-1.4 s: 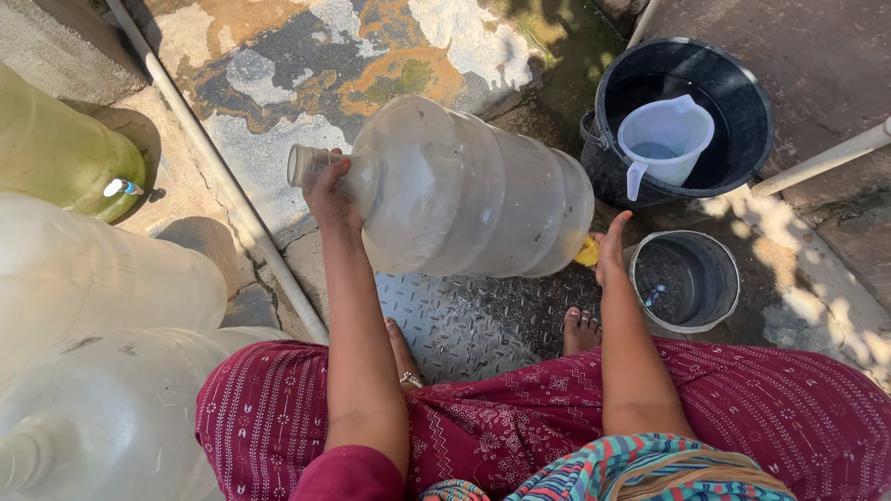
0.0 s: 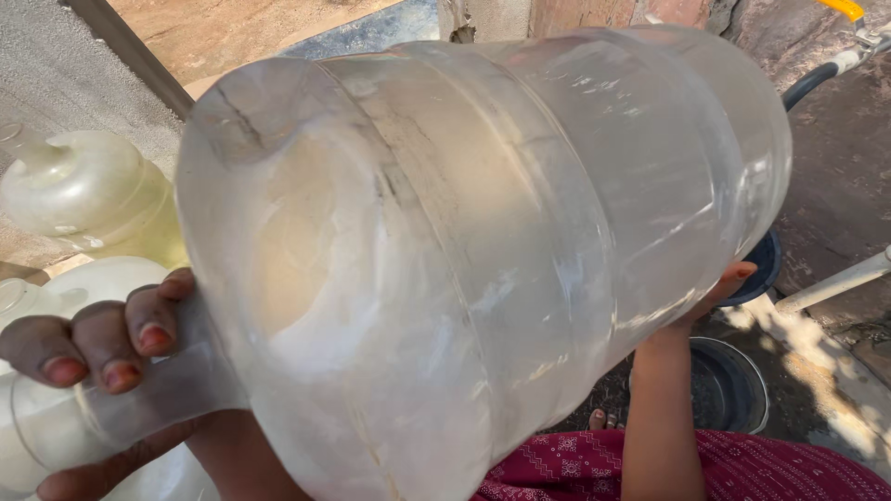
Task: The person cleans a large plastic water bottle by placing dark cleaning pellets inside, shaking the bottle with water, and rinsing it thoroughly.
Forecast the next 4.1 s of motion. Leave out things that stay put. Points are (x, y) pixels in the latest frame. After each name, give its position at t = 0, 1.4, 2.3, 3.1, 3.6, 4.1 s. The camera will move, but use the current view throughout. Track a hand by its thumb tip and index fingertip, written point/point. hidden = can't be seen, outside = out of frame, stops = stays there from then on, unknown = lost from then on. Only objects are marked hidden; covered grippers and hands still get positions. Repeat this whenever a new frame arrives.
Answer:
large clear plastic water bottle: (466, 250) (439, 238) (457, 275) (455, 243) (453, 255) (460, 284)
left hand: (95, 446)/(124, 348) (227, 244)/(229, 187) (369, 225)/(363, 202) (103, 403)/(147, 324) (319, 272)/(324, 220) (385, 205)/(376, 192)
right hand: (712, 248)/(669, 204) (651, 239)/(608, 229) (593, 278)/(574, 274) (713, 268)/(678, 233) (627, 279)/(576, 278) (575, 289)/(552, 289)

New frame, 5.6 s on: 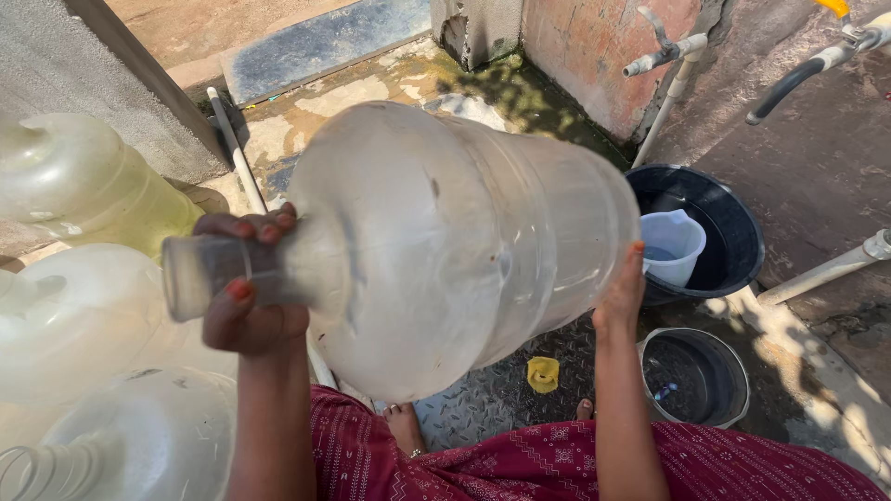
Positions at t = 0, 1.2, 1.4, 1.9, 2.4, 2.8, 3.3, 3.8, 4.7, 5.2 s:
large clear plastic water bottle: (439, 244) (448, 282) (457, 247) (440, 254) (464, 277) (474, 230) (444, 201) (455, 231) (465, 213) (458, 222)
left hand: (268, 279)/(254, 236) (380, 209)/(365, 188) (158, 394)/(173, 309) (311, 233)/(299, 189) (375, 194)/(368, 179) (200, 301)/(221, 247) (165, 246)/(194, 111) (324, 212)/(304, 173) (127, 319)/(146, 244) (224, 181)/(236, 174)
right hand: (641, 255)/(626, 244) (562, 281)/(534, 284) (705, 267)/(672, 224) (605, 268)/(578, 259) (585, 277)/(557, 272) (686, 274)/(664, 236) (701, 239)/(620, 217) (622, 253)/(607, 247) (696, 270)/(682, 223) (622, 189)/(610, 216)

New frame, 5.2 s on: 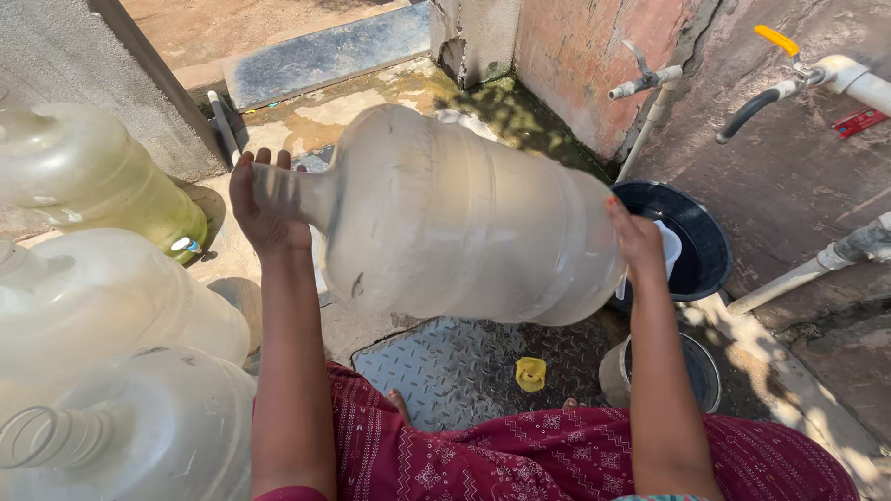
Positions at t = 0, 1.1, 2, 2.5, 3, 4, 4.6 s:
large clear plastic water bottle: (462, 223) (550, 141) (569, 129) (566, 175) (531, 206) (562, 164) (528, 246)
left hand: (249, 173)/(258, 167) (297, 178)/(308, 171) (302, 168)/(303, 153) (296, 155)/(319, 171) (344, 192)/(342, 194) (327, 187)/(322, 175) (349, 197)/(352, 227)
right hand: (613, 199)/(601, 225) (799, 225)/(769, 164) (816, 200)/(785, 157) (824, 209)/(769, 167) (680, 216)/(679, 204) (772, 204)/(759, 163) (675, 212)/(659, 223)

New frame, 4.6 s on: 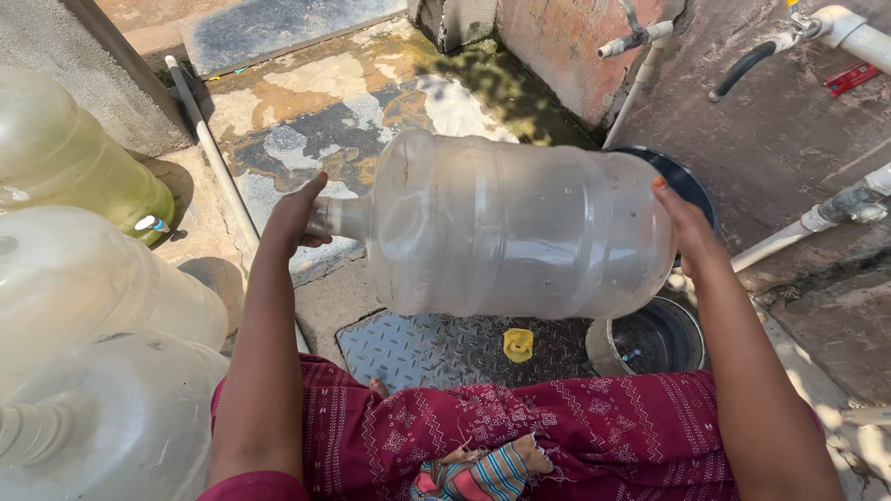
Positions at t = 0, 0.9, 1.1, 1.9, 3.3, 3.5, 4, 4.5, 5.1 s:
large clear plastic water bottle: (512, 227) (508, 222) (509, 254) (511, 265) (553, 131) (551, 142) (519, 193) (556, 144) (549, 132)
left hand: (325, 178)/(330, 211) (318, 182)/(325, 211) (346, 209)/(338, 228) (353, 214)/(340, 242) (251, 142)/(270, 138) (268, 138)/(284, 149) (318, 170)/(311, 175) (286, 148)/(300, 163) (262, 154)/(269, 141)
right hand: (659, 189)/(642, 200) (665, 185)/(640, 198) (624, 208)/(627, 228) (632, 208)/(633, 234) (823, 177)/(780, 137) (769, 177)/(761, 144) (679, 175)/(670, 173) (800, 168)/(764, 138) (794, 180)/(777, 134)

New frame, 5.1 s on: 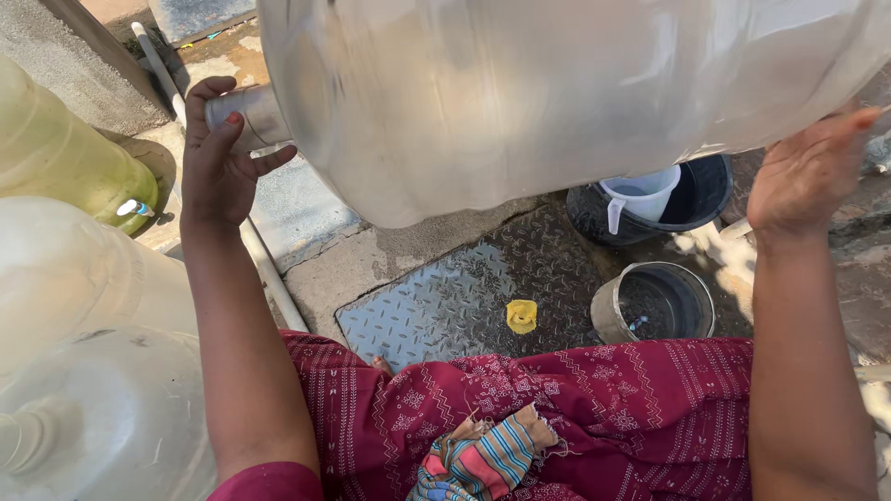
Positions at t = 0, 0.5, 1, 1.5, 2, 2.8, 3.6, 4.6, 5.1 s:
large clear plastic water bottle: (550, 84) (518, 155) (550, 67) (505, 204) (551, 74) (549, 79) (504, 209) (498, 140) (552, 100)
left hand: (233, 118)/(242, 104) (290, 132)/(305, 169) (224, 109)/(235, 105) (301, 145)/(306, 183) (232, 103)/(252, 111) (241, 115)/(237, 97) (323, 165)/(316, 186) (275, 131)/(267, 130) (288, 135)/(312, 155)
right hand: (823, 129)/(804, 77) (725, 125)/(688, 120) outside/(858, 44) (667, 140)/(632, 157) (884, 127)/(817, 60) (802, 121)/(798, 75) (635, 156)/(640, 182) (676, 132)/(668, 147) (824, 126)/(788, 81)

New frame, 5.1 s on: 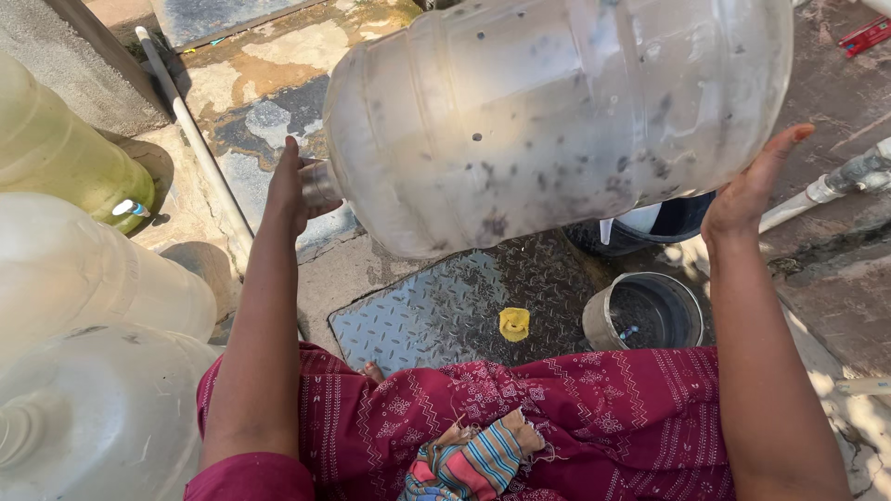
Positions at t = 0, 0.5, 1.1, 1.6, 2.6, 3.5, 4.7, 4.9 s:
large clear plastic water bottle: (546, 118) (517, 107) (503, 193) (558, 88) (565, 98) (541, 95) (559, 134) (518, 173)
left hand: (291, 146)/(312, 166) (217, 121)/(234, 106) (310, 168)/(316, 200) (235, 117)/(253, 113) (265, 121)/(268, 123) (248, 115)/(234, 98) (253, 122)/(291, 142) (297, 144)/(321, 184)
right hand: (803, 148)/(769, 105) (733, 154)/(716, 133) (683, 159)/(654, 156) (868, 147)/(805, 74) (835, 152)/(794, 95) (843, 140)/(805, 88) (819, 145)/(768, 93) (712, 143)/(675, 134)

